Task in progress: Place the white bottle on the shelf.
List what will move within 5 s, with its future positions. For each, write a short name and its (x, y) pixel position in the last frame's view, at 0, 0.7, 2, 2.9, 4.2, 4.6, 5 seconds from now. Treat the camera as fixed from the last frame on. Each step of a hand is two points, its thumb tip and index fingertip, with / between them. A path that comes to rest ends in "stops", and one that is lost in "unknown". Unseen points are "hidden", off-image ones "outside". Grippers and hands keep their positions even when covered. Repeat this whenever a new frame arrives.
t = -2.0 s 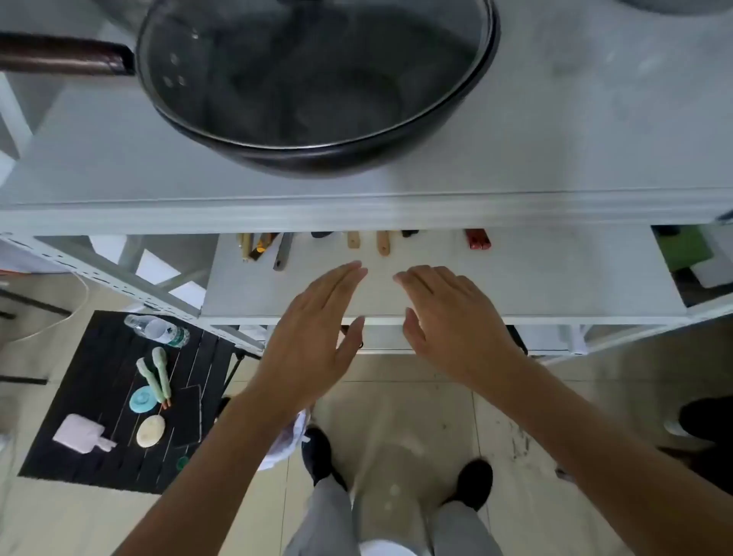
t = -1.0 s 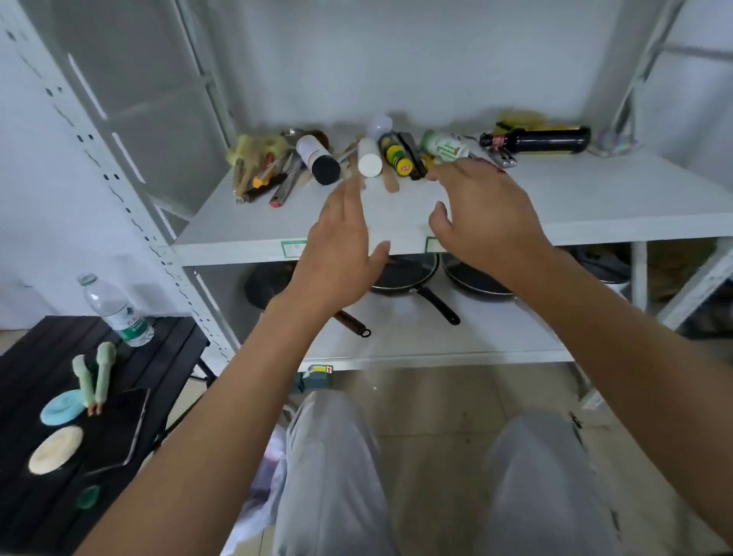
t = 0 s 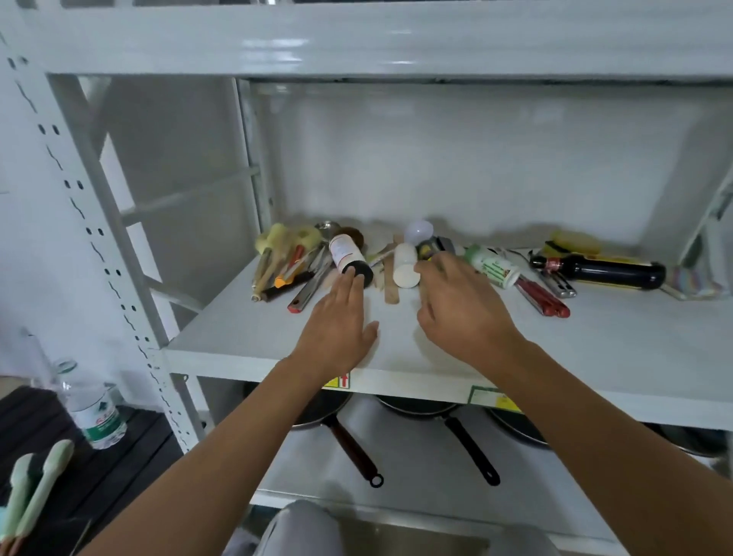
white jar with red label and black lid: (349, 258) (347, 250) (358, 298) (362, 298) (364, 293) stops
left hand: (375, 320)/(357, 273) (344, 279)/(367, 261) (382, 277)/(360, 259) (368, 337)/(350, 298) (360, 325)/(354, 294) (364, 331)/(355, 297) (369, 336)/(356, 297)
right hand: (428, 302)/(423, 272) (405, 293)/(402, 268) (366, 309)/(371, 276) (375, 334)/(378, 308) (375, 332)/(383, 302) (379, 328)/(379, 305) (382, 327)/(381, 307)

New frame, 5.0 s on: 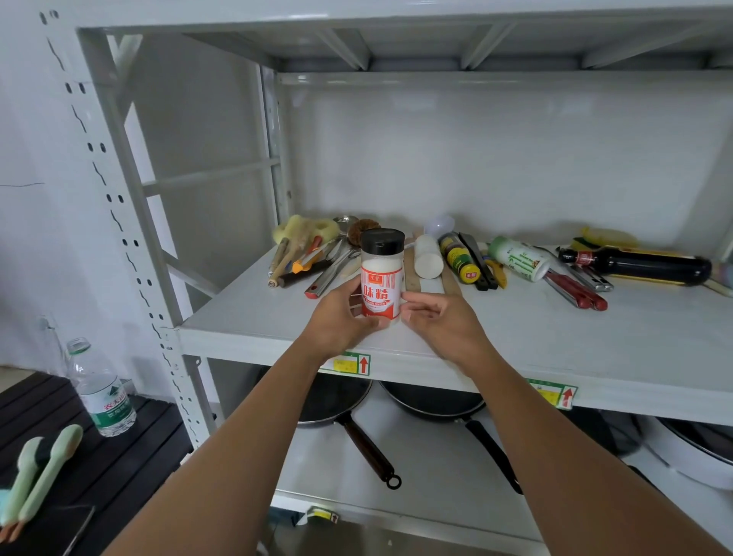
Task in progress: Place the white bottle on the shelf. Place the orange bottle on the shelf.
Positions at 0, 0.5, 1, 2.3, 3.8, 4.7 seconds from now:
white jar with orange label: (428, 257) (428, 257) (428, 257) hidden (458, 288) (457, 290)
left hand: (391, 322)/(378, 282) (387, 323)/(374, 280) (388, 324)/(371, 279) (401, 325)/(372, 268) (438, 356)/(446, 340) (438, 327)/(438, 301)
right hand: (405, 312)/(404, 293) (405, 312)/(405, 295) (408, 314)/(404, 297) (410, 273)/(416, 247) (459, 290)/(451, 237) (455, 317)/(465, 291)

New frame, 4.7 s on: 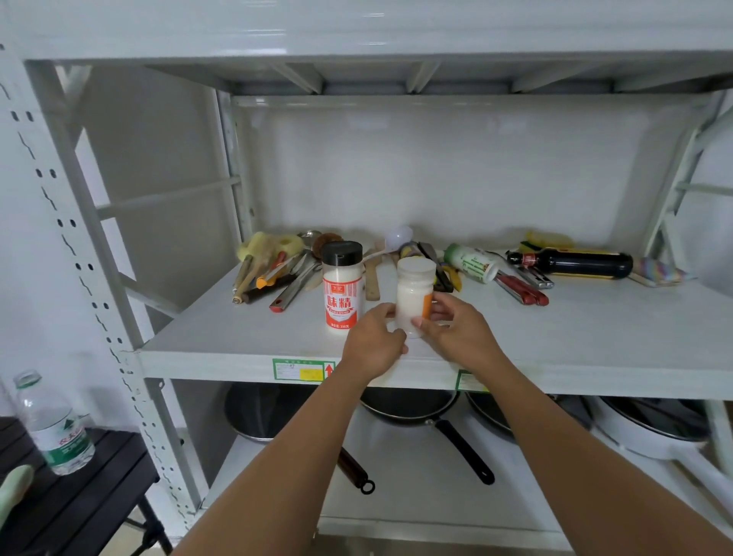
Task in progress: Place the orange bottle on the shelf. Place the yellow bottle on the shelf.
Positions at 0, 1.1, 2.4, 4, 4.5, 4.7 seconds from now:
yellow-capped sauce bottle: (409, 251) (409, 251) (409, 251) (409, 251) (389, 250) (400, 249)
left hand: (398, 330)/(397, 306) (394, 334)/(387, 307) (390, 334)/(383, 300) (405, 341)/(403, 334) (409, 341)/(410, 338) (412, 341)/(411, 336)
right hand: (412, 319)/(421, 295) (399, 322)/(408, 296) (404, 320)/(407, 301) (445, 290)/(441, 278) (425, 274)/(429, 263) unknown

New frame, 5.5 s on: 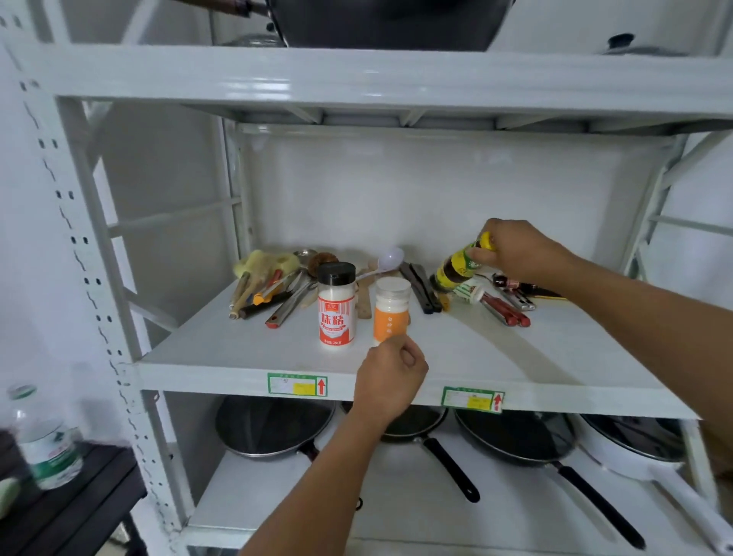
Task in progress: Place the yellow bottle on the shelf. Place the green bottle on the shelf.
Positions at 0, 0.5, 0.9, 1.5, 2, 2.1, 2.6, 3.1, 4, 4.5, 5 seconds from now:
yellow-capped sauce bottle: (460, 265) (462, 302) (448, 298) stops
green and white shaker bottle: (467, 289) (467, 289) (467, 289) (467, 289) (467, 289) (467, 289) (467, 289) (467, 289) (471, 286) (436, 277) (489, 292)
left hand: (418, 359)/(422, 358) (448, 364)/(456, 347) (443, 358)/(451, 344) (431, 354)/(438, 361) (433, 349)/(437, 358) (434, 347)/(437, 357) (431, 343)/(436, 349) (430, 345)/(435, 357) (431, 354)/(438, 362) (439, 361)/(442, 373) (436, 358)/(440, 372)
right hand: (471, 251)/(491, 252) (462, 265)/(471, 264) (440, 276)/(448, 265) (438, 346)/(449, 311) (436, 346)/(446, 316) (435, 346)/(445, 318) (431, 346)/(444, 327) (432, 353)/(438, 329) (480, 302)/(480, 282) (452, 285)/(459, 281) (483, 311)/(500, 287)

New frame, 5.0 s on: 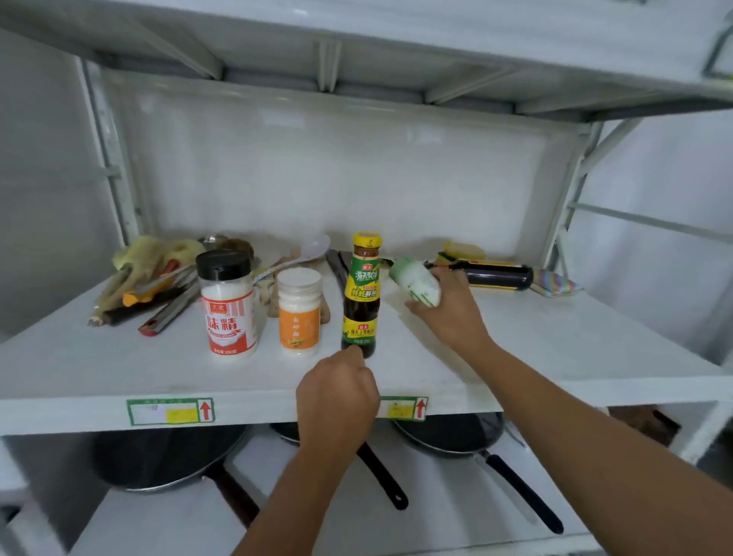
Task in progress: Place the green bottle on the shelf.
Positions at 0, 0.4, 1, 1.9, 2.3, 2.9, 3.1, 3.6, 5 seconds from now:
green and white shaker bottle: (416, 282) (433, 315) (419, 316) (423, 319) (424, 319) (424, 319) (426, 319) (427, 317) (421, 319)
left hand: (352, 363)/(356, 380) (373, 371)/(373, 380) (404, 372)/(408, 355) (411, 373)/(425, 362) (413, 370)/(429, 371) (410, 373)/(428, 389) (412, 375)/(428, 392) (414, 376)/(426, 392) (409, 373)/(420, 386)
right hand: (408, 304)/(427, 276) (408, 331)/(438, 296) (421, 349)/(424, 308) (417, 360)/(421, 308) (405, 360)/(418, 319) (404, 358)/(422, 317) (413, 363)/(426, 312) (420, 355)/(426, 314) (413, 360)/(417, 317)

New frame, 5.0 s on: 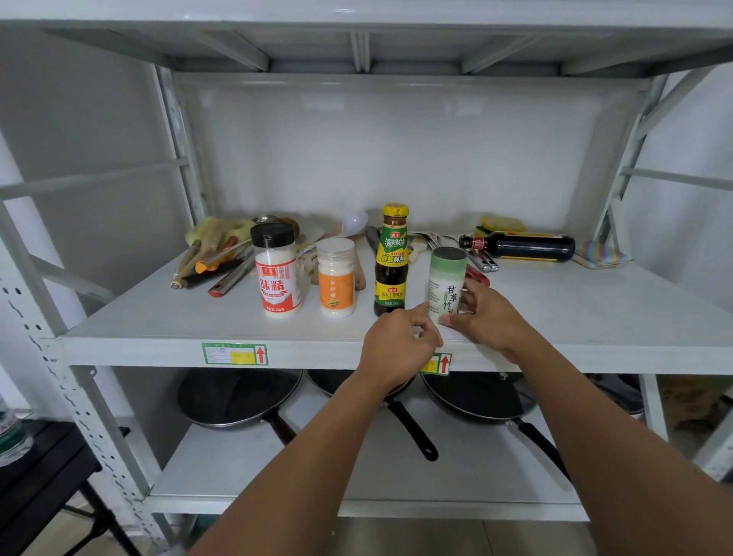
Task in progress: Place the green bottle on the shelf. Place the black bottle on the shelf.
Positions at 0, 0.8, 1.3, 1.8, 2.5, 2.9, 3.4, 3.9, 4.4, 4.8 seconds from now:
tall black sauce bottle: (522, 245) (522, 245) (513, 244) (511, 242) (564, 251) (544, 254) (521, 253) (525, 250) stops
left hand: (432, 330)/(442, 342) (427, 339)/(432, 319) (439, 347)/(430, 335) (432, 341)/(431, 342) (431, 332)/(434, 336) (434, 332)/(439, 338) (450, 335)/(460, 332) (506, 342)/(503, 290) (496, 353)/(503, 299) (504, 345)/(503, 297)
right hand: (439, 321)/(444, 283) (504, 287)/(496, 268) (529, 256)/(517, 227) (528, 255)/(524, 233) (546, 278)/(580, 236) (517, 273)/(545, 243) (500, 325)/(506, 289) (505, 326)/(508, 290) (492, 322)/(498, 296) (497, 320)/(509, 291)

